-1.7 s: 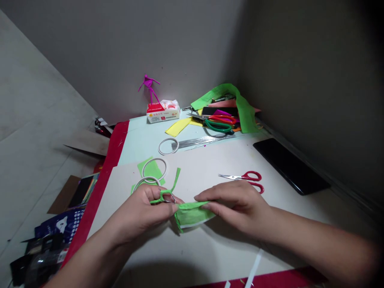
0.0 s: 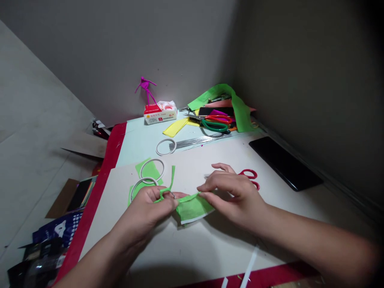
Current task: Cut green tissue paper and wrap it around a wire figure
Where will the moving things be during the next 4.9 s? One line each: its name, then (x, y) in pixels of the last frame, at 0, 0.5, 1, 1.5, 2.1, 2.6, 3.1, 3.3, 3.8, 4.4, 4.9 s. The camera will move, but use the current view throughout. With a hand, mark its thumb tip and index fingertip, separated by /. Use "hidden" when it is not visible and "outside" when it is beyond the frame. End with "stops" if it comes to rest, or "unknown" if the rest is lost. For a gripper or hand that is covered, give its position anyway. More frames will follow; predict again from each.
green-wrapped wire figure: (167, 194) (176, 201) (173, 194) (168, 187) (185, 197) (186, 198) (191, 202) (191, 202) (193, 207) (197, 214) (196, 217)
green tissue paper piece with white tape edge: (193, 209) (200, 212) (199, 202) (201, 198) (200, 201) (202, 196) (208, 195) (210, 194) (210, 193) (208, 200) (212, 207)
left hand: (183, 201)/(186, 201) (189, 208)/(194, 207) (185, 197)/(183, 200) (182, 191)/(180, 196) (197, 206)/(196, 207) (200, 216)/(199, 211) (205, 218)/(202, 216) (204, 218)/(201, 216) (201, 219)/(200, 224) (202, 228)/(196, 190) (202, 228)/(202, 230)
right hand: (204, 192)/(202, 196) (200, 202)/(197, 207) (200, 196)/(193, 185) (216, 179)/(193, 171) (207, 200)/(204, 203) (206, 195)/(204, 195) (205, 197)/(201, 201) (205, 196)/(202, 200) (203, 202)/(203, 203) (206, 211)/(201, 206) (201, 216)/(196, 204)

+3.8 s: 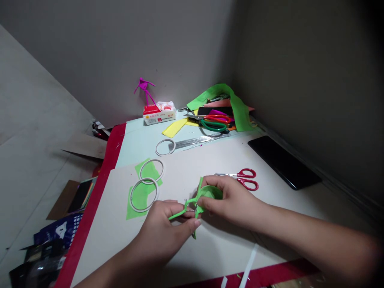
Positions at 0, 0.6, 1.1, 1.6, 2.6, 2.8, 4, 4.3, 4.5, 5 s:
green-wrapped wire figure: (191, 206) (195, 213) (195, 216) (176, 194) (164, 187) (165, 186) (168, 190) stops
green tissue paper piece with white tape edge: (209, 193) (207, 199) (210, 206) (201, 199) (191, 188) (192, 189) (191, 190) (192, 187) stops
left hand: (200, 218)/(198, 224) (201, 227)/(195, 190) (201, 227)/(201, 230) (191, 213)/(188, 203) (177, 192)/(176, 183) (178, 193)/(176, 184) (181, 194)/(178, 188) stops
right hand: (202, 201)/(202, 203) (204, 210)/(200, 206) (199, 215)/(194, 204) (211, 168)/(196, 181) (202, 180)/(200, 180) (202, 177)/(201, 178) (210, 177)/(208, 180) (210, 173)/(211, 175) (205, 174)/(207, 170) (208, 175)/(200, 168)

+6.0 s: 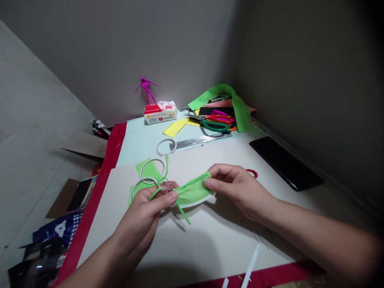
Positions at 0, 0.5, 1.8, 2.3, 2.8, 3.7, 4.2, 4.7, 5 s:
green-wrapped wire figure: (167, 186) (167, 186) (173, 198) (177, 199) (177, 194) (187, 201) (192, 205) (202, 225) (202, 224)
green tissue paper piece with white tape edge: (194, 191) (194, 191) (203, 209) (205, 205) (199, 203) (201, 201) (204, 202) (219, 226) (215, 224)
left hand: (179, 191)/(177, 186) (179, 192)/(177, 188) (189, 203)/(189, 197) (196, 215)/(188, 208) (195, 207)/(188, 210) (204, 215)/(201, 214) (206, 220)/(200, 222) (211, 236)/(205, 252) (207, 234)/(206, 248)
right hand: (205, 185)/(207, 181) (204, 184)/(202, 182) (213, 203)/(195, 197) (209, 199)/(201, 202) (215, 199)/(197, 200) (204, 195)/(201, 198) (201, 195)/(198, 199) (208, 218)/(201, 217) (205, 211)/(206, 217)

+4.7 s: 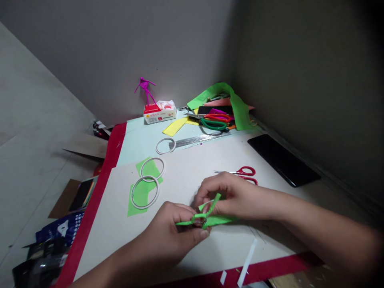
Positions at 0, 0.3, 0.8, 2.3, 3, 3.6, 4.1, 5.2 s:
green-wrapped wire figure: (199, 220) (199, 218) (200, 218) (172, 195) (170, 194) (174, 196) (184, 197) (188, 202)
green tissue paper piece with white tape edge: (216, 220) (212, 218) (216, 217) (204, 189) (201, 195) (202, 202) (197, 206) (204, 203)
left hand: (209, 230)/(203, 245) (205, 228)/(204, 242) (197, 220)/(205, 223) (185, 198)/(184, 199) (186, 197)/(189, 196) (191, 208)/(186, 211) (197, 213)/(197, 211) (205, 222)/(201, 222)
right hand: (206, 212)/(199, 212) (203, 206)/(203, 212) (192, 211)/(202, 209) (202, 175)/(195, 184) (209, 180)/(207, 207) (198, 204)/(184, 201) (200, 201)/(198, 204) (196, 202)/(197, 208)

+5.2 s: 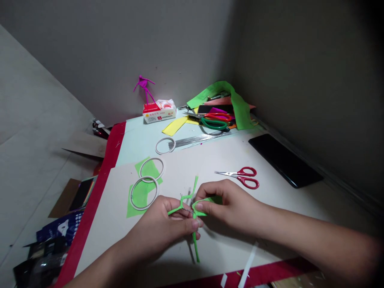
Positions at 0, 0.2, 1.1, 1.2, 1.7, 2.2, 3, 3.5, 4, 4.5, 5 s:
green-wrapped wire figure: (188, 205) (189, 208) (191, 218) (191, 219) (181, 211) (173, 198) (175, 194) (172, 188) (169, 187) (175, 191) (182, 198)
green tissue paper piece with white tape edge: (204, 206) (205, 206) (212, 225) (214, 225) (209, 217) (197, 204) (194, 201) (195, 198) (197, 192) (197, 196) (207, 203)
left hand: (205, 226)/(201, 225) (204, 228)/(200, 224) (202, 224)/(205, 225) (204, 226)/(206, 225) (196, 221)/(196, 219) (189, 206)/(185, 207) (190, 204)/(182, 205) (188, 197)/(181, 201) (186, 192)/(180, 193) (192, 200)/(186, 200) (197, 218)/(192, 214)
right hand: (196, 204)/(197, 211) (195, 208)/(197, 214) (196, 221)/(190, 203) (195, 224)/(190, 205) (196, 211)/(194, 203) (200, 195)/(196, 189) (207, 203)/(195, 198) (205, 201)/(203, 203) (209, 188)/(206, 194) (203, 201)/(192, 195) (201, 204)/(197, 206)

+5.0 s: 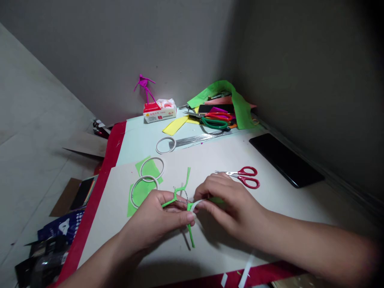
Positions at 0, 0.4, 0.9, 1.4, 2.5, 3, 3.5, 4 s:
green-wrapped wire figure: (182, 197) (184, 199) (187, 206) (191, 212) (198, 225) (196, 228) (176, 206) (172, 199)
green tissue paper piece with white tape edge: (207, 202) (217, 204) (211, 203) (207, 220) (224, 227) (225, 230) (213, 215) (200, 183)
left hand: (198, 217)/(192, 213) (199, 222)/(197, 214) (201, 222)/(197, 222) (199, 224)/(195, 233) (190, 221)/(204, 222) (185, 218)/(203, 226) (188, 208)/(188, 210) (187, 197)/(183, 195)
right hand: (201, 203)/(197, 205) (198, 204)/(197, 212) (195, 208)/(198, 216) (197, 217)/(201, 222) (202, 224)/(199, 206) (205, 228)/(200, 212) (195, 223)/(195, 213) (198, 185)/(200, 195)

